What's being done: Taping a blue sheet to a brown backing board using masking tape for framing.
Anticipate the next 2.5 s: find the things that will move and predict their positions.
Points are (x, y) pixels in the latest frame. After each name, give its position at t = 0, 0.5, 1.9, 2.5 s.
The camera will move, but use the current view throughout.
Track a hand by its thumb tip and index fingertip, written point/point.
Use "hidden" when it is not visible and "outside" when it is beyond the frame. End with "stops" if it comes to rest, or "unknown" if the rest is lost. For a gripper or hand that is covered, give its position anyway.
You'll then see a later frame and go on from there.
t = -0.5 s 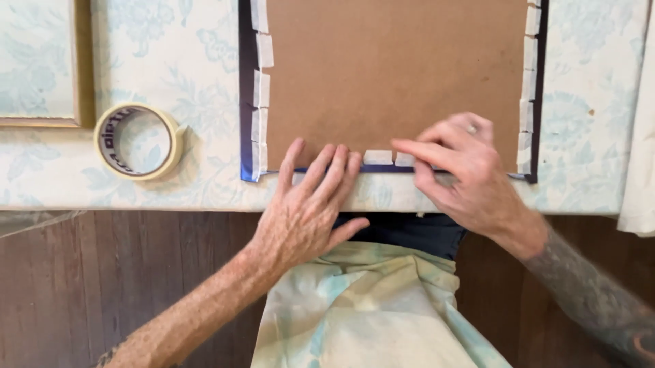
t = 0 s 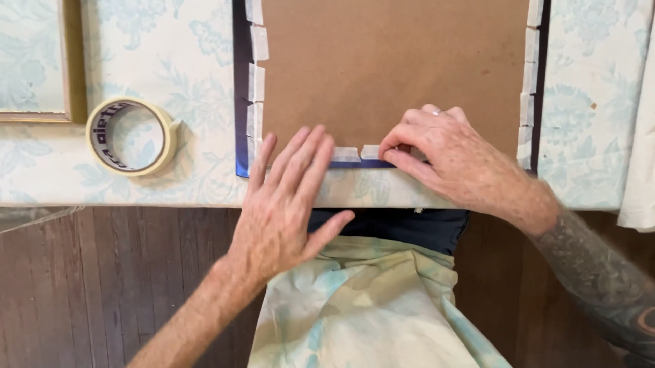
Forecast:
roll of masking tape: (131, 137) (131, 137) (132, 139) (185, 153)
left hand: (354, 213)/(331, 142) (316, 205)/(298, 183) (180, 174)/(160, 136) (210, 179)/(192, 143)
right hand: (384, 159)/(383, 159) (310, 158)/(322, 168) (319, 132)/(319, 130) (217, 156)/(206, 125)

